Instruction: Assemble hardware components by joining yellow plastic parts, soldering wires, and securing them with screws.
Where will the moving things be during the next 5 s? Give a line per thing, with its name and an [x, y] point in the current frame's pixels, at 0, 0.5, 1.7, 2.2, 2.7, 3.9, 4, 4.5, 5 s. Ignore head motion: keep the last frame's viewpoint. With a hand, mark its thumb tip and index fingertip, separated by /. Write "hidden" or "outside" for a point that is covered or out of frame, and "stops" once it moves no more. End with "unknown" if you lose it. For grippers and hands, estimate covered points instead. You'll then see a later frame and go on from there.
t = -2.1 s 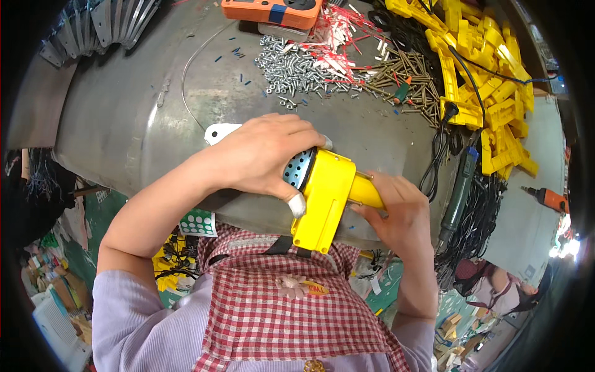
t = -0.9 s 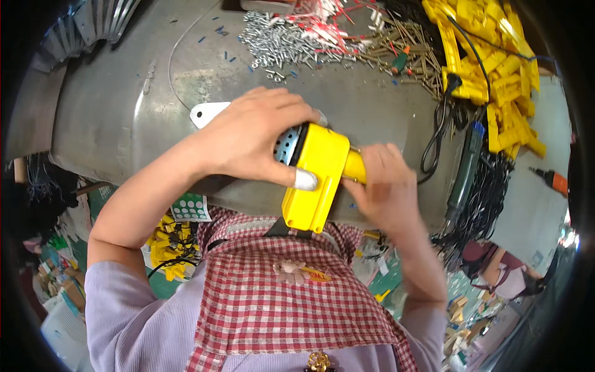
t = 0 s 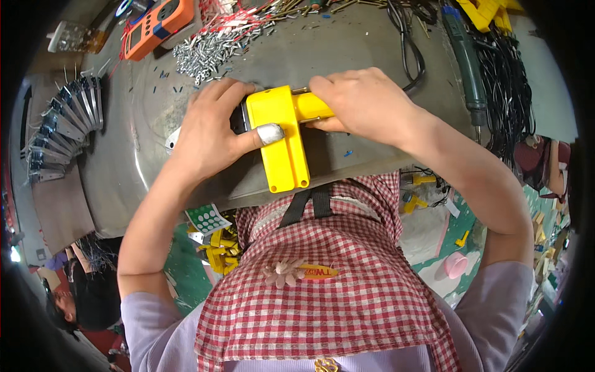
yellow pipe welder with metal plate and cord: [271, 121] [275, 122] [284, 129] [279, 121] [295, 95] [310, 105] [310, 108] [324, 137] [323, 146]
dark green electric screwdriver: [468, 70] [468, 62] [471, 50] [495, 89] [518, 174] [396, 215] [395, 226] [425, 31] outside
left hand: [275, 139]/[257, 89] [338, 127]/[347, 92] [353, 135]/[347, 114] [345, 131]/[348, 98] [356, 93]/[353, 67] [285, 130]/[306, 82] [285, 135]/[299, 84] [299, 157]/[325, 126] [294, 159]/[324, 131]
right hand: [316, 124]/[327, 96] [471, 92]/[480, 81] [432, 104]/outside [443, 121]/outside unknown

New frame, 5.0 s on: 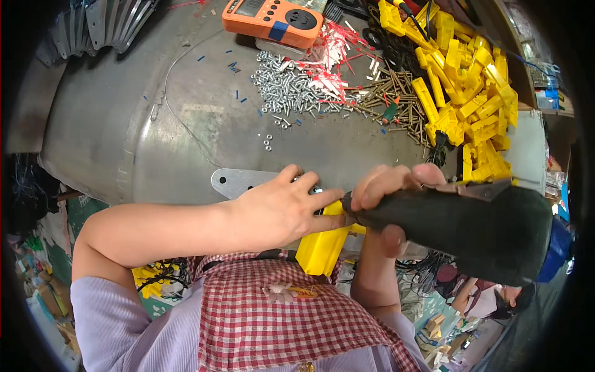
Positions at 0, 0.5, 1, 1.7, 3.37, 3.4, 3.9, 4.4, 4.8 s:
yellow pipe welder with metal plate and cord: [324, 223] [320, 218] stops
dark green electric screwdriver: [460, 223] [459, 238] [435, 231] [419, 225] [421, 223] [421, 223] [427, 244] [418, 248] [416, 248]
left hand: [306, 226]/[340, 219] [298, 235]/[327, 193] [301, 234]/[331, 169] [254, 151]/[252, 134] [285, 198]/[292, 193] [286, 199]/[293, 194] [285, 221]/[303, 172] [289, 225]/[310, 172] [282, 179]/[284, 141]
right hand: [380, 251]/[429, 153] [480, 252]/[481, 193] [462, 235]/[455, 213] [447, 225]/[438, 203] [449, 228]/[444, 207] [449, 228]/[444, 207] [454, 249]/[451, 222] [445, 253]/[443, 229] [443, 249]/[443, 220]

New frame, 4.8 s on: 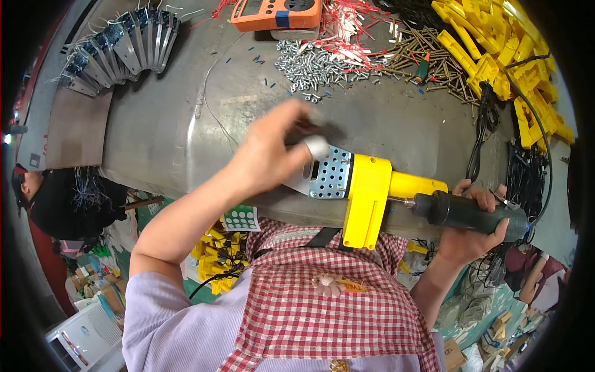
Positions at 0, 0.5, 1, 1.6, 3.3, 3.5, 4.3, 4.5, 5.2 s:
yellow pipe welder with metal plate and cord: [363, 184] [363, 184] [361, 183] [358, 182] [316, 133] [234, 110] [188, 110] stops
dark green electric screwdriver: [470, 214] [468, 213] [467, 215] [468, 215] [519, 148] stops
sheet of green round stickers: [240, 219] [240, 219] [240, 219] [240, 219] [240, 219] [240, 219] [252, 211] [247, 214] [237, 213]
left hand: [320, 152]/[315, 114] [294, 142]/[308, 132] [314, 192]/[316, 185] [315, 196]/[318, 188] [246, 154]/[237, 143] [184, 141]/[187, 141] [249, 230]/[246, 217] [243, 221]/[245, 212] [235, 223]/[231, 214]
right hand: [506, 220]/[503, 184] [504, 217]/[499, 184] [503, 221]/[497, 187] [506, 222]/[500, 194] [486, 98]/[481, 83] [439, 115]/[438, 96] [301, 10]/outside [262, 202]/[256, 195] [241, 201]/[238, 196]

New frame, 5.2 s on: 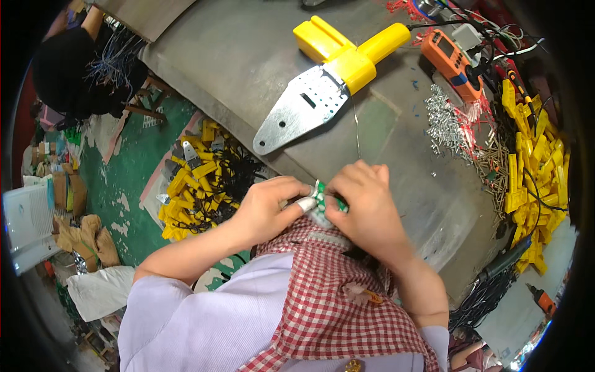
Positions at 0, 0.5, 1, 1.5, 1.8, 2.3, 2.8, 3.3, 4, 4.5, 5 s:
yellow pipe welder with metal plate and cord: [346, 73] [355, 67] [208, 149] [189, 174] hidden hidden hidden hidden hidden hidden hidden
perforated metal heating plate with wires: hidden hidden hidden hidden hidden [415, 156] [410, 178] [422, 199] [428, 220] stops
black plastic spacer ring: hidden hidden hidden hidden [419, 196] [439, 218] [452, 229] [453, 227] [444, 235] stops
yellow plastic handle housing: hidden hidden hidden hidden hidden hidden hidden hidden [520, 218] [442, 175] [457, 169]
left hand: [306, 205]/[306, 194] [354, 90]/[364, 62] [170, 56]/[183, 30] [208, 208]/[204, 196] [247, 37]/[234, 17] [364, 136]/[386, 119] [412, 201]/[427, 200] [421, 220]/[440, 203] [445, 237]/[463, 184] [444, 176]/[439, 146] [451, 176]/[447, 151]
right hand: [339, 192]/[343, 187] [468, 51]/[472, 49] [496, 139]/[504, 136] [505, 143]/[508, 140] [419, 216]/[429, 203] [421, 237]/[436, 215] [431, 239]/[452, 218] [423, 235]/[460, 210] [506, 219]/[518, 209] [489, 238]/[491, 236] [492, 218]/[497, 211]

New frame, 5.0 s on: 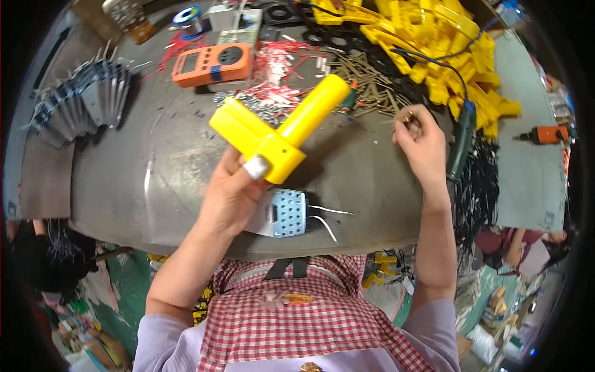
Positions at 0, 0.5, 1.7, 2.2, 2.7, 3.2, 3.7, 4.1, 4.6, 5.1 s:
dark green electric screwdriver: [460, 141] [460, 141] [460, 141] [460, 141] [460, 141] [494, 149] [465, 157] [434, 192] [420, 205] [414, 201]
perforated metal heating plate with wires: [274, 214] [274, 214] [274, 214] [271, 214] [268, 214] [265, 223] [264, 222] [265, 220] [267, 217] [261, 217]
black plastic spacer ring: [306, 213] [306, 213] [306, 213] [314, 215] [306, 218] [302, 227] [301, 225] [302, 225] [303, 218] [295, 217]
yellow plastic handle housing: [271, 144] [276, 160] [293, 185] [333, 209] [329, 198] [327, 206] stops
left hand: [259, 161]/[259, 134] [285, 187]/[275, 150] [289, 192]/[294, 148] [308, 236]/[315, 190] [312, 236]/[311, 188] [304, 245]/[308, 199] [304, 246]/[304, 199] [305, 244]/[303, 198] [299, 243]/[296, 184] [266, 205]/[269, 194]
right hand: [393, 130]/[393, 118] [325, 166]/[323, 150] [363, 185]/[341, 157] [362, 230]/[355, 206] [361, 226]/[349, 199] [468, 156]/[487, 148] [458, 160]/[474, 143] [461, 180]/[449, 161] [455, 199]/[447, 179] [449, 194]/[440, 172]

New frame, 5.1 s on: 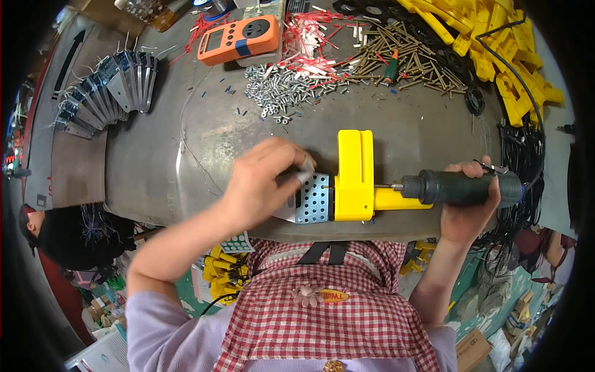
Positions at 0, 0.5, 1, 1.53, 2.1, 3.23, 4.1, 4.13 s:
dark green electric screwdriver: [460, 188] [457, 189] [461, 190] [474, 189] [468, 226] [464, 219] stops
perforated metal heating plate with wires: [296, 198] [293, 200] [290, 199] [303, 191] [306, 190] [297, 187] [293, 188] [292, 188]
black plastic spacer ring: [332, 198] [330, 200] [330, 200] [345, 193] [346, 190] [337, 193] [330, 193] [330, 193]
left hand: [302, 184]/[304, 173] [311, 193]/[306, 187] [310, 196]/[315, 187] [325, 187]/[335, 175] [334, 189]/[328, 155] [314, 216]/[312, 214] [311, 212]/[311, 204] [311, 211]/[312, 204]
right hand: [496, 183]/[487, 157] [493, 186]/[486, 162] [499, 189]/[492, 162] [511, 186]/[506, 161] [504, 227]/[504, 197] [501, 218]/[497, 190] stops

